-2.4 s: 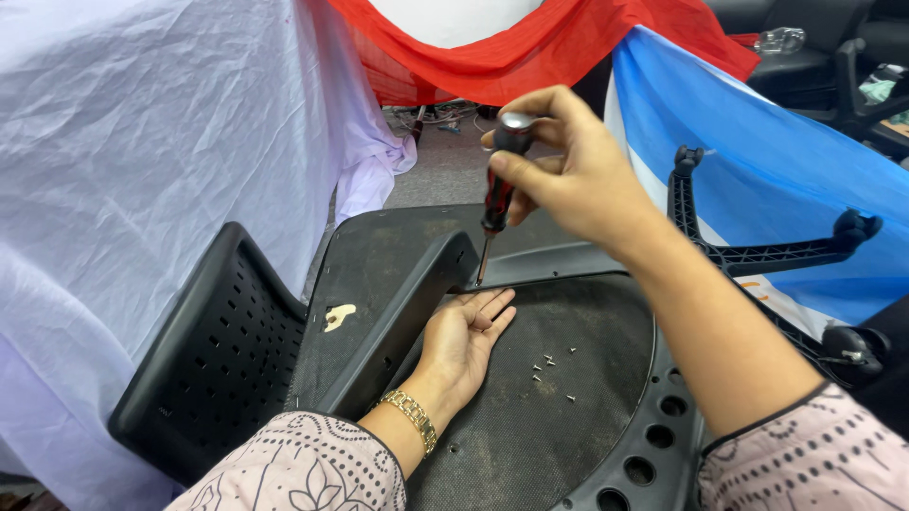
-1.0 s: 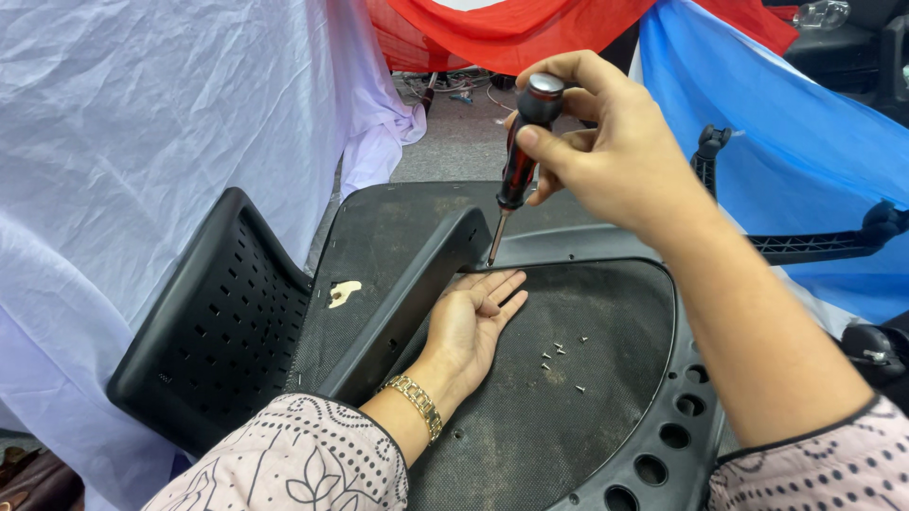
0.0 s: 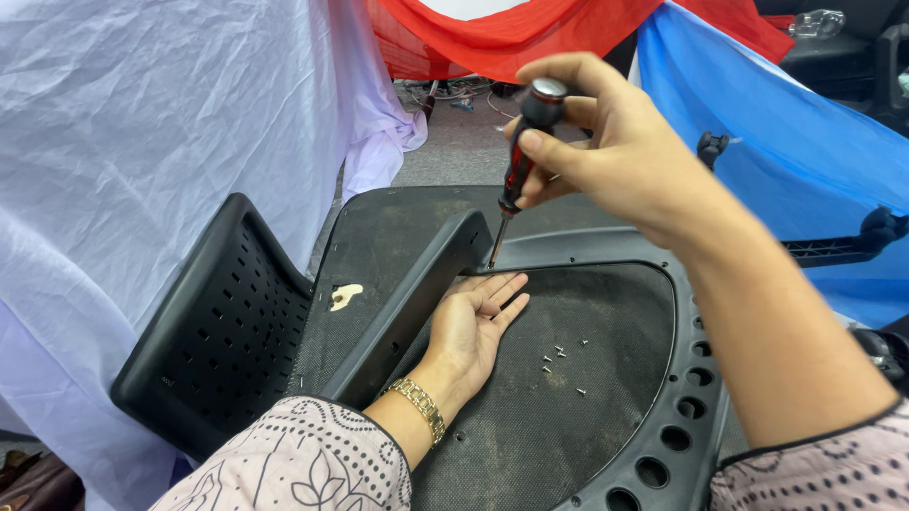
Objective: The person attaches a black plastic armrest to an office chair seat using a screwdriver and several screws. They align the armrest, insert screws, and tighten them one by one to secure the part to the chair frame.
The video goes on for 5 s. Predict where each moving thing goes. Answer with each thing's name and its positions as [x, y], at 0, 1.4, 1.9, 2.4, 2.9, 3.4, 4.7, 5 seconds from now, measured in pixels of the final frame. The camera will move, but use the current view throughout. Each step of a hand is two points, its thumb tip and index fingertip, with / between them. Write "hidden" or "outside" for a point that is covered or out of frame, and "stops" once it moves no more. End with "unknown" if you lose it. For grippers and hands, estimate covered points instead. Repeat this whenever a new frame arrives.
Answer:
red and black screwdriver: [518, 173] [501, 184] [525, 176] [523, 169] [494, 181] [515, 170] [836, 149] [800, 345]
left hand: [492, 309]/[507, 272] [487, 301]/[503, 273] [489, 310]/[502, 269] [490, 311]/[507, 269] [491, 312]/[507, 271] [488, 310]/[505, 269] [502, 288]/[516, 267] [547, 274]/[560, 274]
right hand: [520, 142]/[523, 84] [517, 150]/[508, 99] [540, 134]/[534, 92] [517, 124]/[550, 81] [500, 146]/[516, 92] [523, 129]/[522, 71] outside/[868, 92] [780, 237]/[752, 280]

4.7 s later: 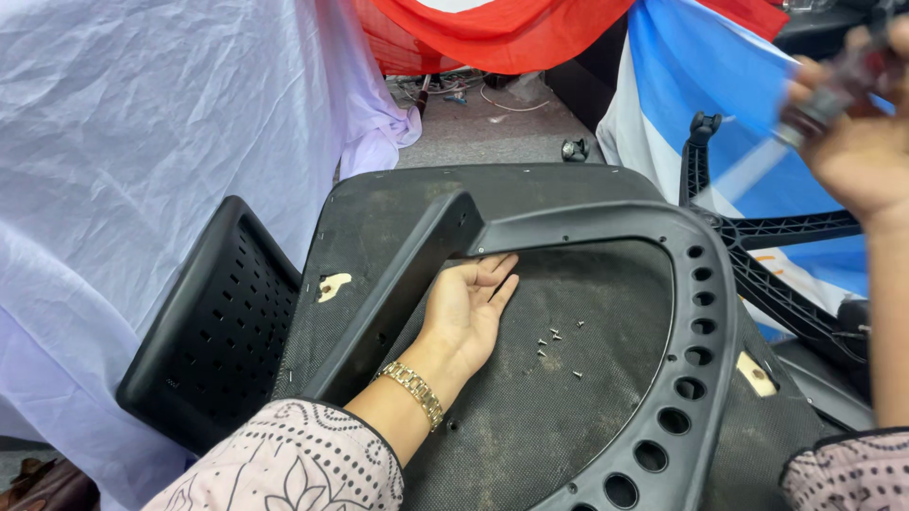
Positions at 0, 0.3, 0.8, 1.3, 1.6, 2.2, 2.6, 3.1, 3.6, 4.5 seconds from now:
red and black screwdriver: [810, 114] [789, 315] [765, 342] [766, 348] [787, 328] [718, 371] stops
black plastic armrest: [565, 224] [564, 229] [562, 225] [558, 227] [550, 230] [543, 226] [535, 231] [523, 226] [529, 232] [532, 228]
left hand: [496, 276]/[509, 255] [540, 260]/[553, 260] [620, 219]/[632, 240] [578, 256]/[588, 247] [550, 257]/[577, 251] [498, 228]/[555, 245] [495, 244]/[539, 254] [461, 239]/[524, 254] [465, 226]/[532, 257] [492, 248]/[544, 253]
right hand: [887, 29]/[847, 59] [770, 212]/[744, 256] [713, 247]/[724, 268] [703, 253]/[718, 267] [694, 234]/[703, 254] [708, 276]/[699, 250] [703, 288]/[702, 266] [700, 257]/[710, 248] [530, 406]/[532, 366] [548, 366]/[550, 351]

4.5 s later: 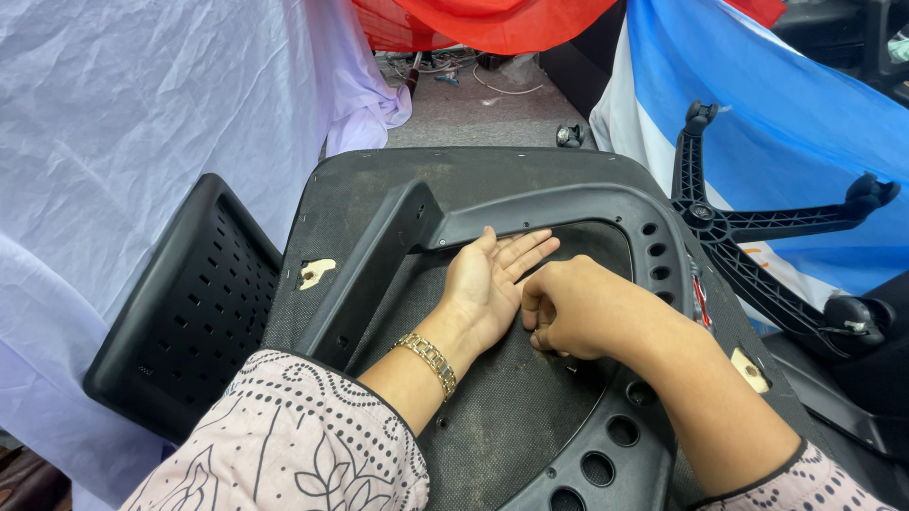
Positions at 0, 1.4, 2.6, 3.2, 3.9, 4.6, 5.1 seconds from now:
left hand: [485, 227]/[537, 234] [466, 217]/[534, 232] [474, 222]/[532, 234] [474, 223]/[534, 234] stops
right hand: [538, 346]/[540, 331] [530, 229]/[536, 212] [527, 229]/[531, 213] [535, 226]/[537, 218] [541, 233]/[538, 215] [530, 224]/[538, 214] [533, 219]/[545, 209]

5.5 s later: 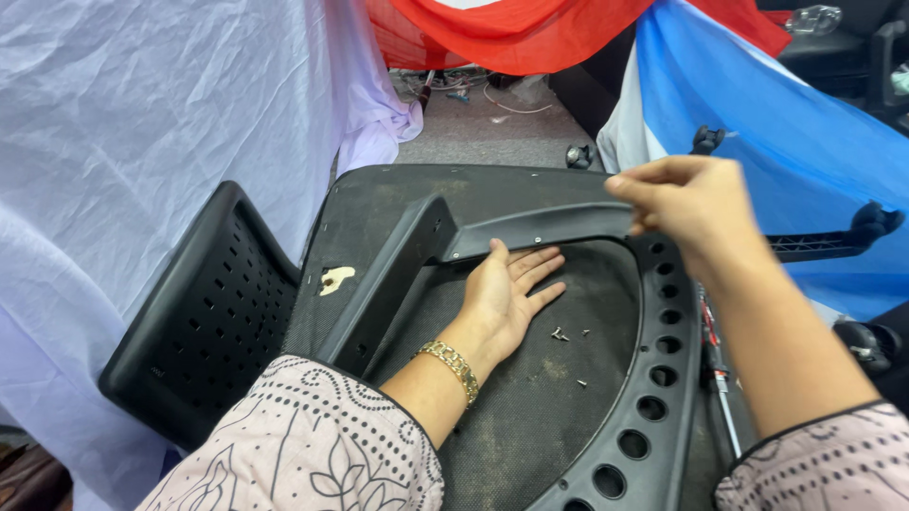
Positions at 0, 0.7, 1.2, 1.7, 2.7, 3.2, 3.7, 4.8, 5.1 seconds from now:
red and black screwdriver: [719, 372] [707, 360] [771, 225] [674, 163] [660, 156] [588, 132] [608, 139] [602, 138] [607, 132]
right hand: [615, 194]/[622, 192] [684, 299]/[693, 309] [769, 155]/[726, 171] [703, 142]/[696, 138] [640, 150]/[694, 124] [551, 139]/[602, 65] [573, 138]/[629, 77] [566, 135]/[631, 71] [572, 126]/[643, 67]

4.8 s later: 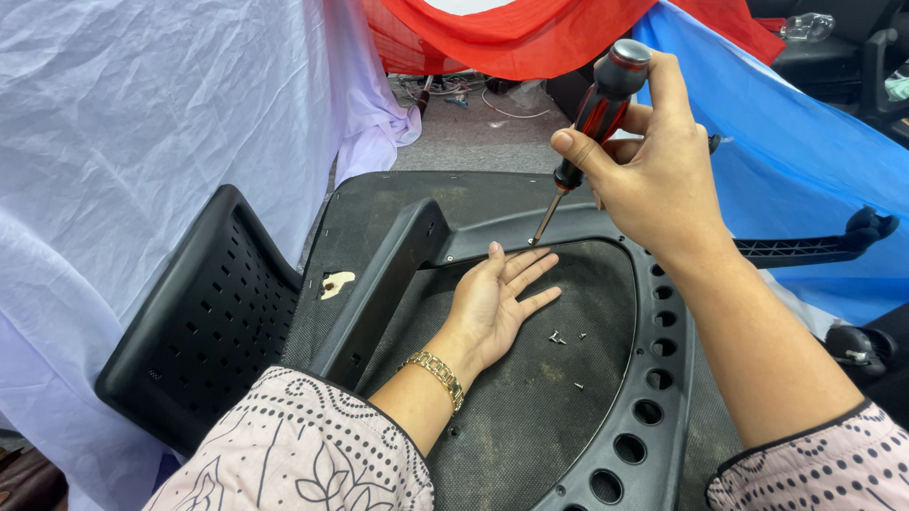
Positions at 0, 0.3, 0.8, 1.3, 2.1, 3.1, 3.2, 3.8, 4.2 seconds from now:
red and black screwdriver: [585, 142] [590, 137] [588, 135] [584, 140] [579, 140] [557, 157] [556, 156] [544, 155] [540, 168]
right hand: [555, 138]/[619, 73] [560, 129]/[631, 68] [558, 128]/[628, 64] [553, 131]/[622, 67] [548, 133]/[617, 63] [539, 122]/[570, 62] [542, 125]/[566, 66] [520, 114]/[541, 65] [525, 142]/[555, 97]

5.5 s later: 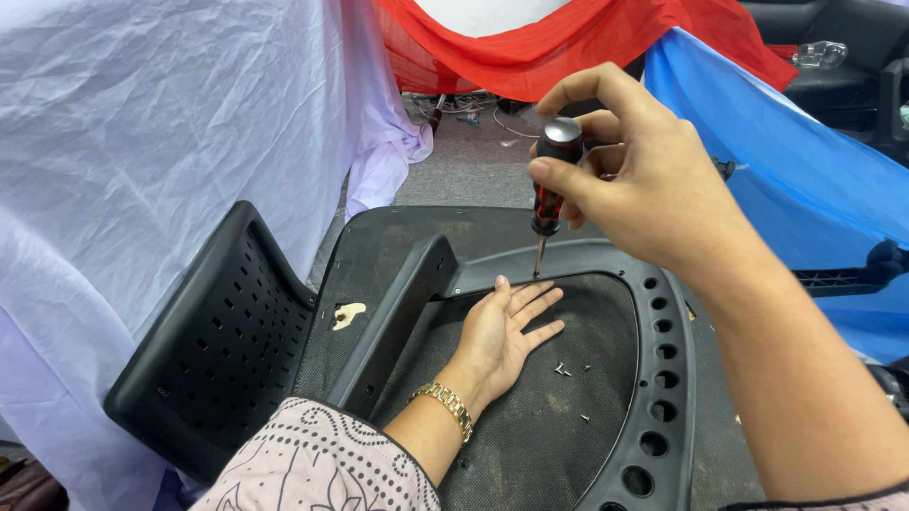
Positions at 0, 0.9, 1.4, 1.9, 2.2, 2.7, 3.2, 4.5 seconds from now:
left hand: [497, 279]/[540, 285] [500, 280]/[539, 286] [501, 278]/[542, 285] [519, 284]/[549, 285] [526, 299]/[552, 290] [529, 305]/[552, 291] [530, 307]/[547, 286] [530, 322]/[550, 280]
right hand: [535, 170]/[550, 124] [557, 174]/[563, 137] [573, 172]/[572, 126] [563, 170]/[554, 125] [560, 173]/[575, 131] [571, 166]/[579, 126] [571, 156]/[566, 94] [557, 169]/[551, 119]

